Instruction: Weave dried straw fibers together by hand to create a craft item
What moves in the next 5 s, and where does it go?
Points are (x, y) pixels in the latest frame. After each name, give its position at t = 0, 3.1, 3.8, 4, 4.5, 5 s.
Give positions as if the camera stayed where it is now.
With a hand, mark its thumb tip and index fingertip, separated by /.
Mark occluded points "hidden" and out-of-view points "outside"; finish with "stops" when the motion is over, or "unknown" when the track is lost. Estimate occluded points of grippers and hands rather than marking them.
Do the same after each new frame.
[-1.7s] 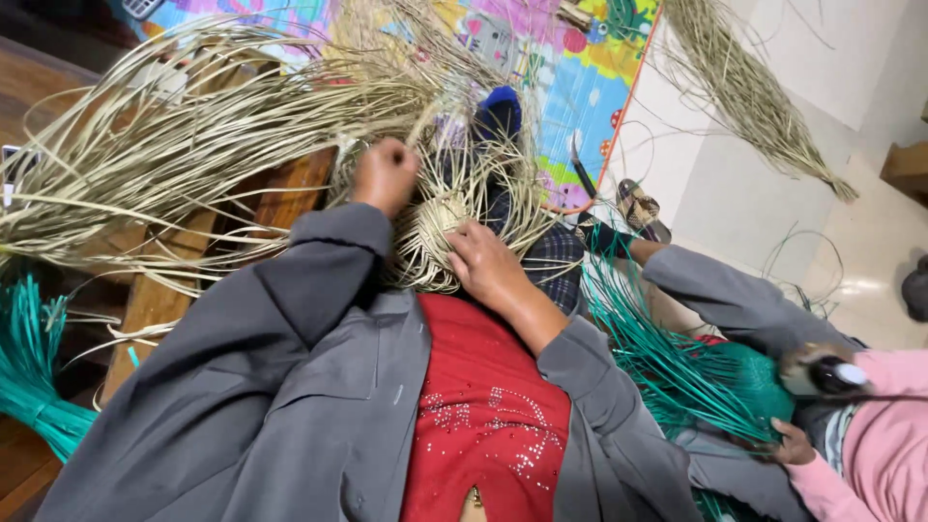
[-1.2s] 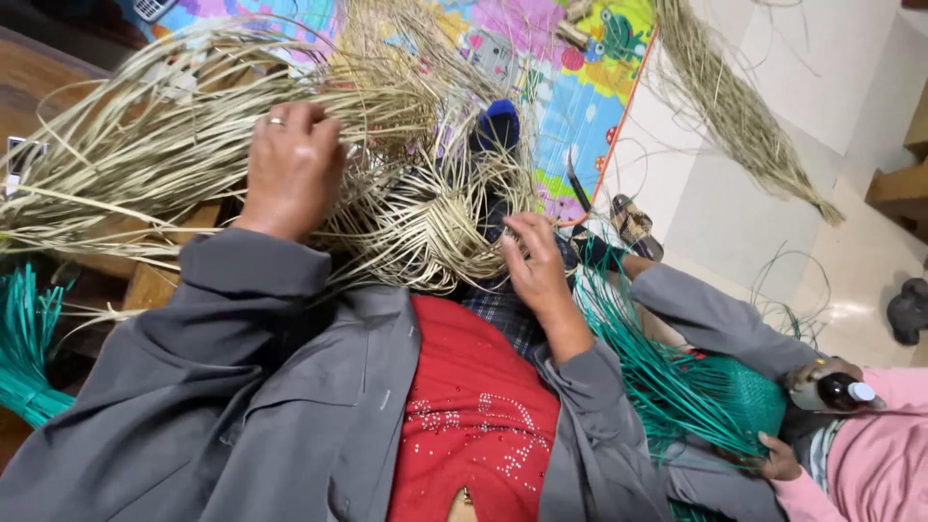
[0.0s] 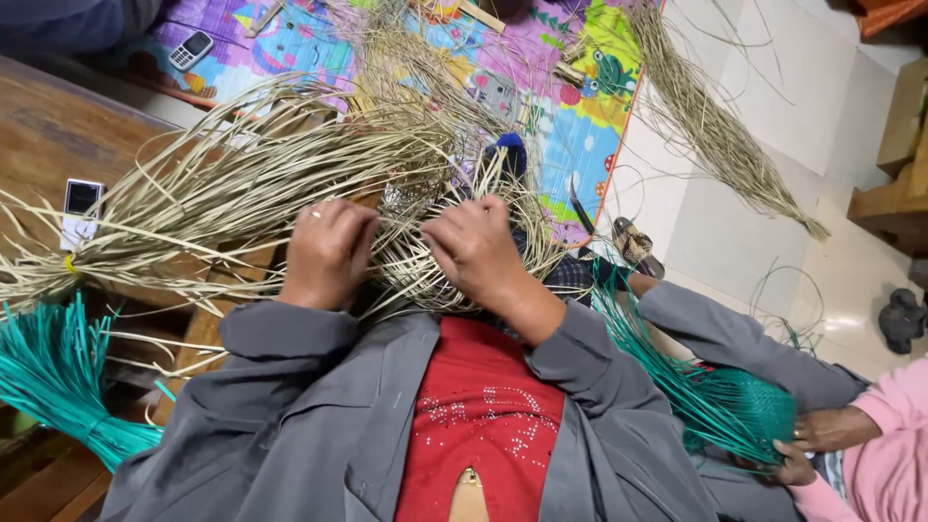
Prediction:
single dried straw strand: (399, 220) (425, 266) (503, 258) (490, 274) (544, 289) (483, 269)
right hand: (422, 234)/(422, 228) (796, 379)/(779, 387) (497, 272)/(493, 259) (494, 271)/(490, 265) (615, 262)/(612, 258) (484, 273)/(478, 264)

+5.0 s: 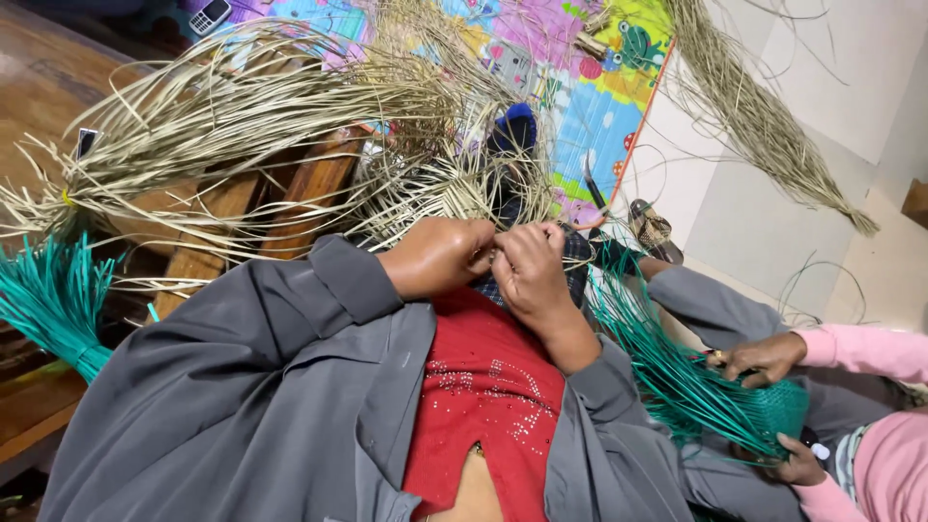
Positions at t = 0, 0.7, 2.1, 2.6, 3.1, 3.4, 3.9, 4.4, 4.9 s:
single dried straw strand: (496, 244) (506, 242) (495, 233) (501, 219) (502, 258) (500, 238) (509, 234) (445, 192) (506, 223)
left hand: (483, 255)/(474, 250) (483, 259)/(476, 258) (482, 245)/(484, 243) (398, 214)/(400, 221) (474, 249)/(475, 244) (490, 257)/(477, 248) (470, 254)/(460, 256) (334, 183)/(338, 182) (457, 214)/(458, 212)
right hand: (496, 248)/(491, 239) (537, 221)/(531, 223) (497, 242)/(494, 247) (580, 230)/(574, 231) (563, 249)/(567, 213) (499, 256)/(498, 253) (551, 220)/(540, 224) (569, 218)/(559, 219) (573, 229)/(557, 222)

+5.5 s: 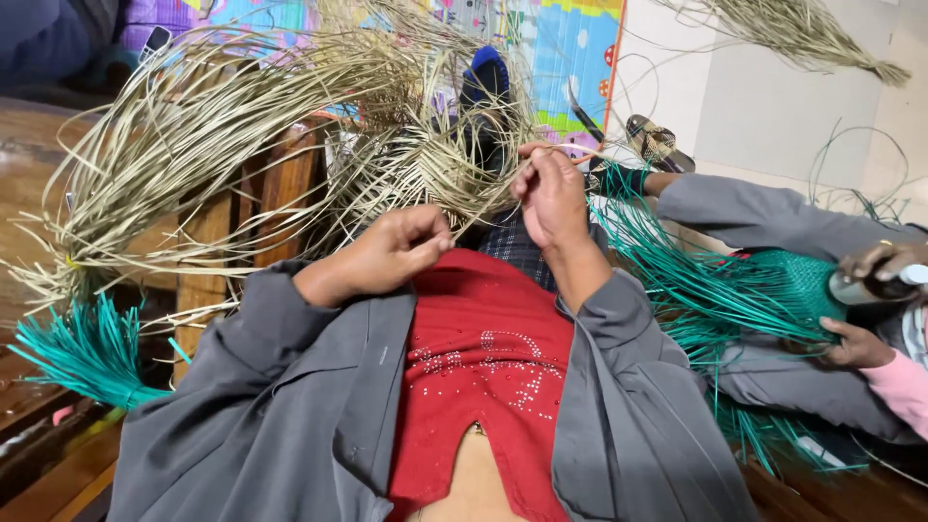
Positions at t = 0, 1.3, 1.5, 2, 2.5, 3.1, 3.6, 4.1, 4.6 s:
single dried straw strand: (486, 207) (455, 201) (462, 201) (466, 199) (464, 205) (463, 206) (457, 207) (459, 206) (478, 200)
left hand: (444, 245)/(441, 250) (451, 196)/(452, 200) (455, 204)/(454, 209) (475, 213)/(471, 222) (461, 220)/(459, 229) (463, 212)/(461, 226) (452, 213)/(455, 222) (458, 206)/(455, 212) (455, 220)/(453, 226)
right hand: (535, 153)/(521, 150) (451, 212)/(457, 239) (468, 200)/(462, 198) (467, 197)/(468, 190) (474, 190)/(472, 185) (466, 197)/(467, 192) (467, 203)/(465, 193) (463, 201)/(463, 194) (505, 170)/(508, 175)

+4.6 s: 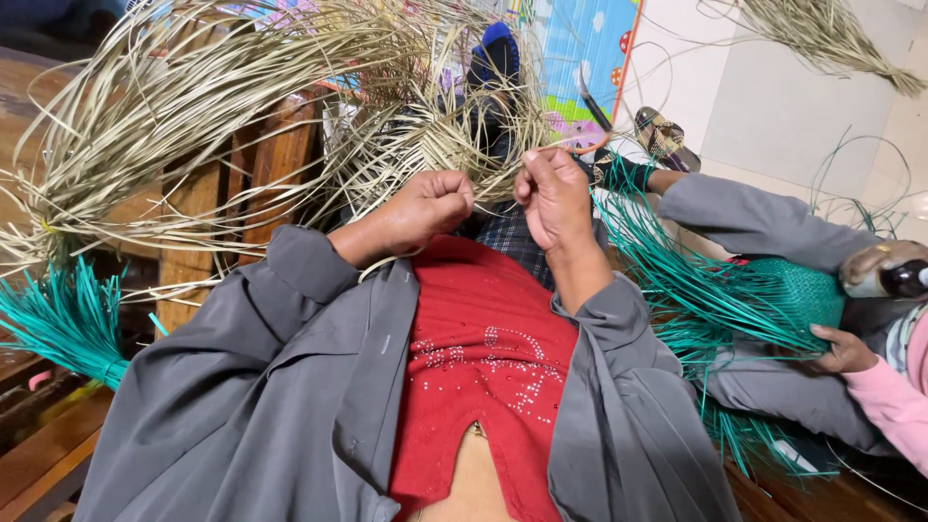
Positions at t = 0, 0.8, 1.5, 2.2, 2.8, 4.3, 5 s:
single dried straw strand: (496, 183) (466, 205) (460, 228) (465, 214) (456, 222) (459, 205) (426, 169)
left hand: (471, 202)/(468, 209) (459, 217)/(457, 217) (450, 244)/(436, 254) (467, 220)/(442, 233) (457, 232)/(433, 244) (424, 194)/(424, 201) (292, 125)/(298, 132)
right hand: (526, 153)/(529, 159) (464, 206)/(469, 208) (465, 250)/(463, 253) (463, 225)/(462, 227) (456, 237)/(458, 240) (487, 218)/(473, 226) (568, 211)/(568, 217)

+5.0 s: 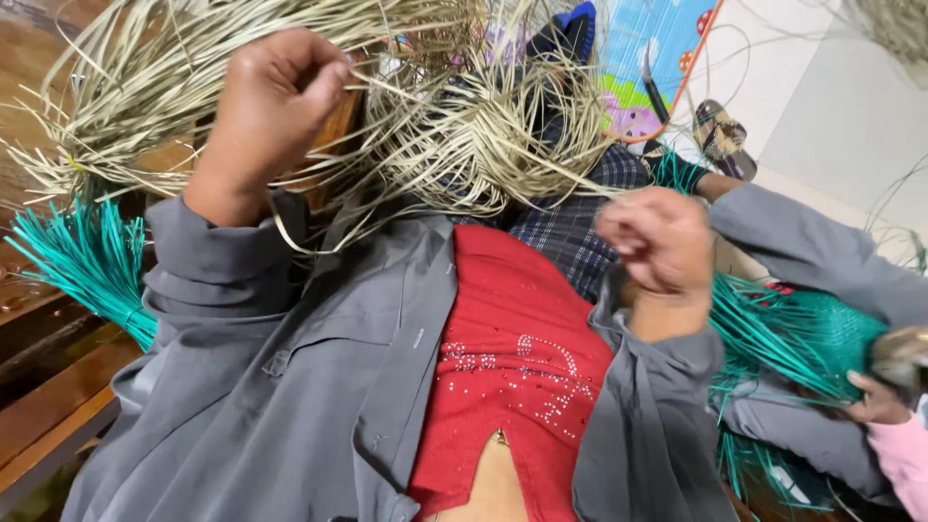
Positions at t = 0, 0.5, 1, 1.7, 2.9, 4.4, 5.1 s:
single dried straw strand: (486, 145) (638, 265) (616, 150) (604, 146) (585, 140) stops
left hand: (347, 74)/(352, 84) (504, 110)/(541, 29) (609, 138)/(604, 138) (575, 152)/(565, 166) (579, 140)/(580, 153) (572, 145)/(576, 162) (572, 144)/(571, 136)
right hand: (628, 213)/(626, 220) (751, 184)/(750, 203) (645, 156)/(634, 149) (631, 133)/(620, 137) (591, 142)/(588, 129) (585, 145)/(586, 140) (541, 171)/(540, 171)

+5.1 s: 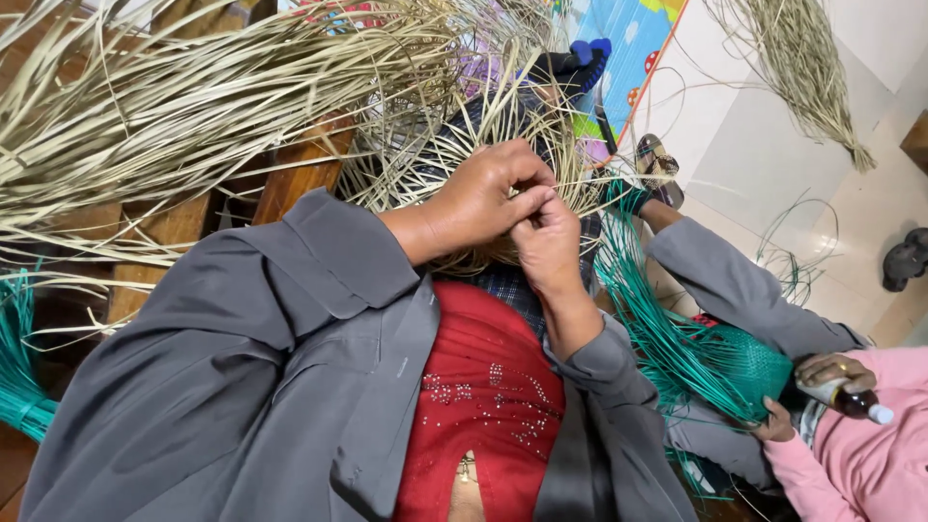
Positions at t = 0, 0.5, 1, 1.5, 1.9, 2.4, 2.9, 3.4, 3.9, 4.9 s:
single dried straw strand: (560, 186) (549, 182) (554, 194) (549, 196) (549, 192) (554, 190) (547, 190) (545, 200) (568, 204) (545, 201)
left hand: (545, 194)/(545, 186) (543, 174)/(544, 174) (549, 204)/(547, 204) (543, 202)/(540, 205) (535, 194)/(531, 204) (534, 206)/(535, 217) (528, 202)/(524, 207) (528, 199)/(523, 204) (538, 226)/(540, 230) (537, 208)/(527, 211)
right hand: (509, 210)/(509, 211) (522, 212)/(520, 203) (563, 190)/(561, 191) (553, 197)/(558, 197) (547, 197)/(554, 193) (557, 189)/(563, 187) (552, 200)/(549, 192) (532, 210)/(535, 205) (582, 199)/(579, 199) (554, 201)/(547, 196)

